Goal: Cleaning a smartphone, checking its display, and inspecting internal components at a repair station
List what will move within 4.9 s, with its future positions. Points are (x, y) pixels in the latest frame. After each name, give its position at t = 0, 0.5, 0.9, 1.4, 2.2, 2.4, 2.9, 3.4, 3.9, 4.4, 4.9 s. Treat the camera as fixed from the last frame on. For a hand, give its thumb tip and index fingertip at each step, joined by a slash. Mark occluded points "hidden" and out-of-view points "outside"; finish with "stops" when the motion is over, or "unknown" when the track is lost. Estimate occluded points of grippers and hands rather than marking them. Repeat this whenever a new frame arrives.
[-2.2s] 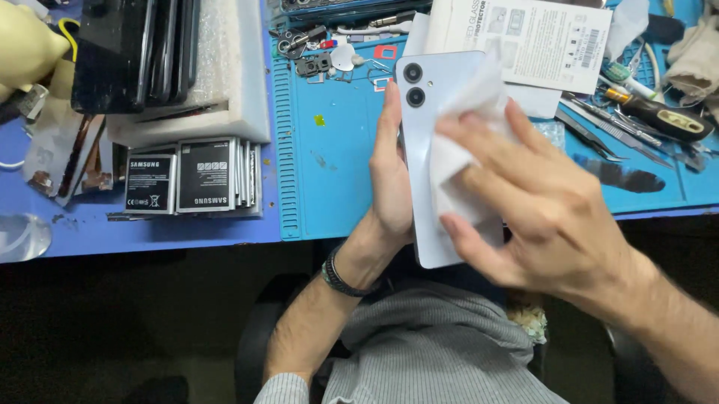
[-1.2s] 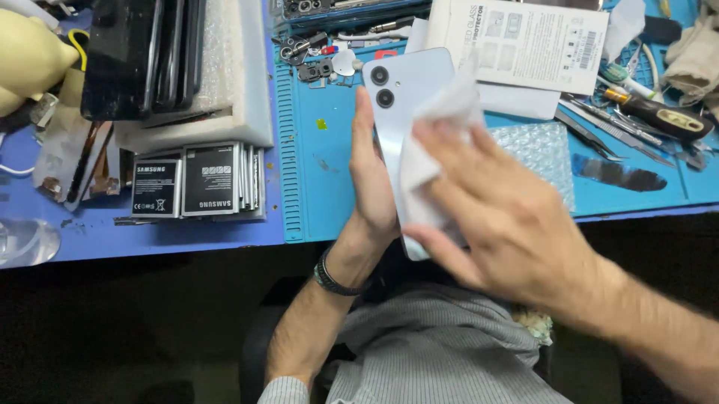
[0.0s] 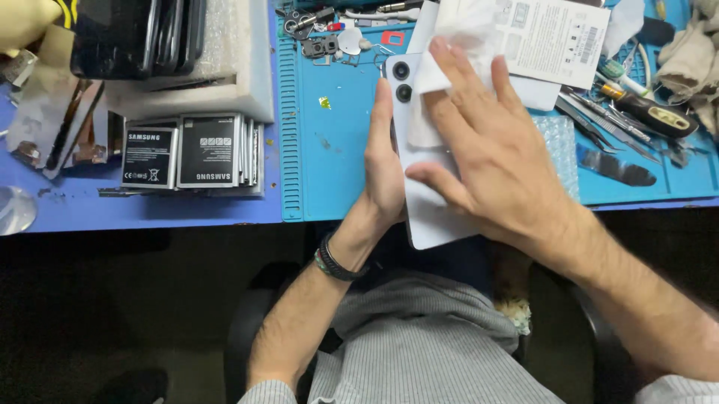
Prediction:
light blue smartphone: (434, 148) (435, 143) (438, 154) (431, 139) (433, 140) (449, 124) (455, 117) (465, 120) (452, 114) (428, 102) (417, 104)
white cleaning wipe: (452, 76) (466, 142) (465, 142) (482, 199) (454, 171) (462, 126) (466, 103) (492, 141) (465, 78) (499, 185) (469, 166)
left hand: (385, 88)/(437, 61) (381, 83)/(468, 81) (386, 86)/(454, 70) (374, 75)/(474, 82) (380, 69)/(473, 78) (395, 68)/(488, 76) (397, 86)/(457, 72) (442, 78)/(444, 85) (446, 93)/(435, 93) (368, 46)/(417, 92) (366, 62)/(414, 101)
right hand: (403, 190)/(429, 106) (408, 244)/(445, 149) (409, 241)/(442, 175) (426, 317)/(453, 210) (432, 312)/(427, 201) (426, 273)/(430, 165) (458, 256)/(439, 114) (486, 259)/(491, 129) (447, 226)/(455, 72) (475, 300)/(496, 191) (451, 254)/(462, 175)

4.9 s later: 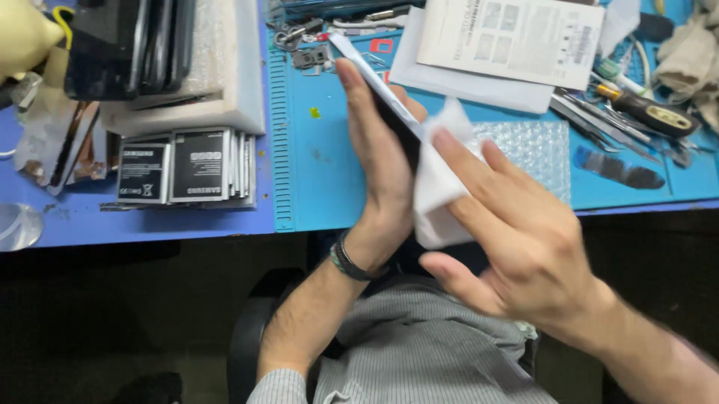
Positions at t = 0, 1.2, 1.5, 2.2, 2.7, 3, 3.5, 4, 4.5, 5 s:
light blue smartphone: (395, 114) (428, 131) (420, 125) (446, 130) (435, 131) (450, 146) (400, 105) (384, 117) (395, 115) (364, 128)
white cleaning wipe: (443, 177) (447, 192) (459, 196) (474, 100) (455, 85) (470, 52) (471, 143) (432, 192) (426, 111) (560, 192)
left hand: (341, 75)/(394, 111) (391, 75)/(470, 62) (383, 72)/(475, 44) (442, 110)/(441, 93) (414, 107)/(421, 88) (441, 121)/(447, 107) (387, 80)/(400, 68) (308, 102)/(412, 55) (319, 98)/(435, 60) (278, 95)/(384, 66)
right hand: (423, 266)/(438, 185) (482, 252)/(463, 226) (484, 246)/(461, 220) (465, 125)/(465, 90) (483, 125)/(453, 91) (492, 92)/(469, 45) (504, 163)/(472, 124) (415, 278)/(421, 193) (379, 299)/(392, 138) (582, 148)/(572, 145)

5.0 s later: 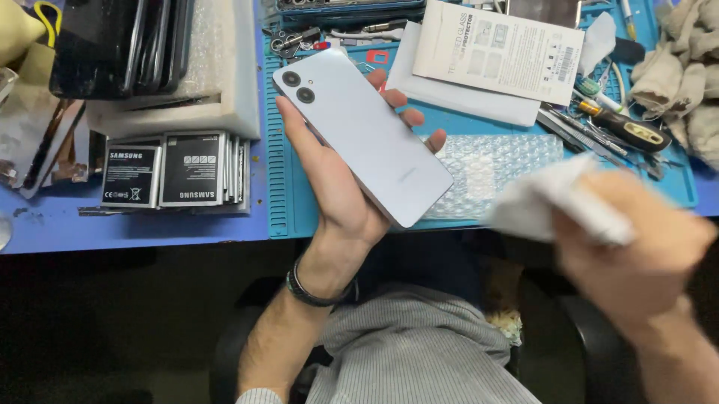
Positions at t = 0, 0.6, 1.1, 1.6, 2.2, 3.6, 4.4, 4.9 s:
light blue smartphone: (363, 137) (411, 141) (459, 108) (490, 109) (457, 105) (456, 91) (438, 83) (479, 90)
white cleaning wipe: (553, 200) (622, 17) stops
left hand: (277, 103)/(382, 76) (430, 94)/(398, 84) (464, 85)/(433, 49) (486, 225)/(418, 65) (481, 209)/(400, 65) (476, 189)/(406, 73) (465, 176)/(381, 67) (463, 193)/(432, 82)
right hand: (571, 158)/(561, 155) (513, 193)/(538, 130) (497, 114)/(456, 78) (541, 72)/(434, 86) (498, 91)/(461, 67) (494, 125)/(463, 78) (460, 156)/(456, 108) outside/(486, 25)

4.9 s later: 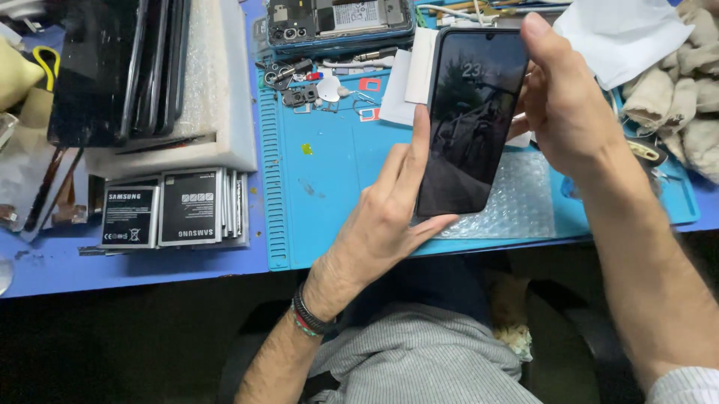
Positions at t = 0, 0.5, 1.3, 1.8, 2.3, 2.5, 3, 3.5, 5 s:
light blue smartphone: (471, 121) (474, 122) (460, 121) (453, 118) (447, 121) (435, 114) (444, 112) (453, 114) (511, 117)
left hand: (462, 220)/(423, 117) (462, 219)/(423, 119) (463, 217)/(408, 112) (462, 216)/(402, 114) (465, 217)/(393, 112) (457, 208)/(382, 109) (457, 211)/(390, 110) (460, 214)/(396, 112) (486, 247)/(427, 119)
right hand: (526, 28)/(474, 57) (502, 64)/(496, 50) (489, 135)/(475, 94) (461, 149)/(469, 102) (478, 152)/(470, 97) (447, 183)/(458, 116) (455, 170)/(462, 122) (478, 147)/(475, 131) (568, 110)/(454, 110)

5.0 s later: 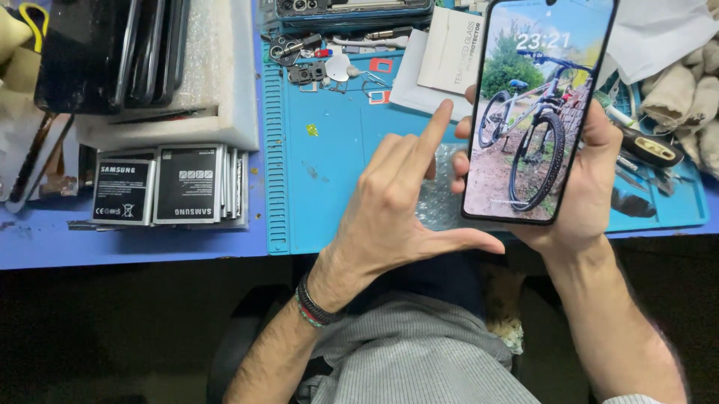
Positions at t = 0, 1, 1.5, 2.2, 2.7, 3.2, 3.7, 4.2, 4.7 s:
light blue smartphone: (534, 110) (560, 118) (604, 124) (574, 137) (574, 144) (592, 132) (609, 134) (503, 187) (421, 180)
bubble wrap pouch: (449, 193) (459, 191) (414, 141) (447, 135) (436, 177) (353, 120) (371, 144) (359, 159) (315, 142)
left hand: (496, 245)/(445, 107) (480, 214)/(455, 149) (369, 163)/(367, 143) (431, 169)/(437, 171) (458, 191)/(445, 184) (363, 90)/(379, 75) (344, 114)/(375, 87) (387, 156)/(406, 107) (361, 161)/(390, 98)
right hand: (596, 105)/(472, 99) (624, 116)/(493, 103) (674, 127)/(538, 97) (645, 129)/(507, 101) (647, 136)/(524, 97) (691, 142)/(531, 106) (630, 190)/(586, 79) (456, 241)/(508, 137) (594, 182)/(490, 142)

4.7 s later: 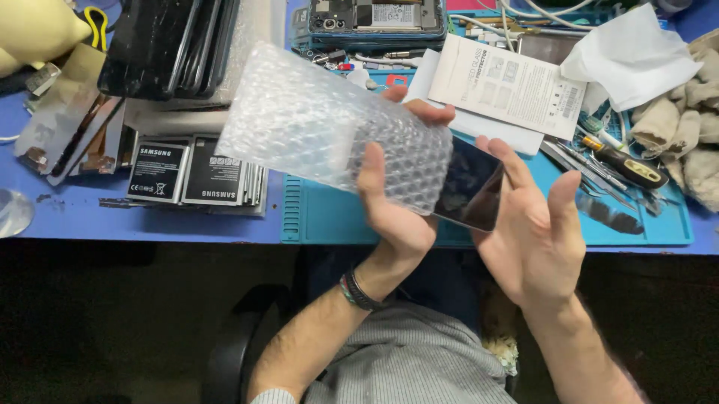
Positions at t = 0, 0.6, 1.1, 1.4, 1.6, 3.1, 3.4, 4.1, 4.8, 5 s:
light blue smartphone: (427, 171) (519, 143) (432, 210) (492, 145) (463, 177) hidden hidden hidden hidden hidden
bubble wrap pouch: (337, 129) (518, 140) (432, 210) (492, 145) (466, 176) hidden hidden hidden hidden hidden
white screen protector box: (508, 86) (508, 86) (508, 86) (508, 86) (508, 86) (508, 86) (508, 86) (508, 86) (536, 95) (589, 123)
left hand: (376, 147)/(405, 97) (524, 219)/(498, 137) (429, 300)/(412, 115) (417, 184)/(418, 149) (417, 190)/(409, 136) unknown
right hand: (578, 177)/(490, 143) (511, 185)/(482, 144) unknown

